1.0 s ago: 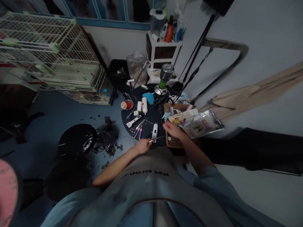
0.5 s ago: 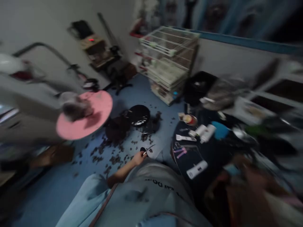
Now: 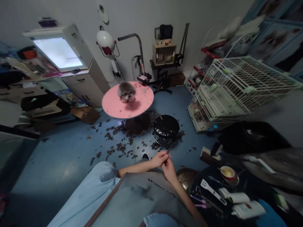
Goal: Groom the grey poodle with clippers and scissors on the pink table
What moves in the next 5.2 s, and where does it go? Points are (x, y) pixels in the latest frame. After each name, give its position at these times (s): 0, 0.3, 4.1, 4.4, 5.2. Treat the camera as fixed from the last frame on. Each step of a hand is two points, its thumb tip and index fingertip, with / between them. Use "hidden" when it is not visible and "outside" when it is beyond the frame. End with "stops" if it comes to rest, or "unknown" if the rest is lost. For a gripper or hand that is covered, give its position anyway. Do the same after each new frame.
metal grooming scissors: (167, 153) (150, 133) hidden (136, 100) (144, 86)
purple grooming comb: hidden hidden (138, 106) (139, 94) (139, 94)
left hand: (168, 155)/(169, 158) (152, 132)/(154, 137) unknown
right hand: (162, 160)/(161, 159) (151, 140)/(152, 142) (142, 105)/(142, 106) (140, 101)/(142, 106) (145, 82)/(144, 82)

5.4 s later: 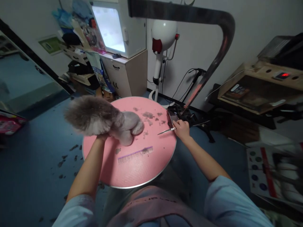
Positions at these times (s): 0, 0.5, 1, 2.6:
metal grooming scissors: (169, 131) (172, 151) (185, 139) (184, 129)
smartphone: (174, 118) (173, 131) (173, 142) (177, 119)
right hand: (173, 124)/(172, 122) (175, 140)/(172, 137) (185, 143)/(181, 137) (181, 127)/(182, 125)

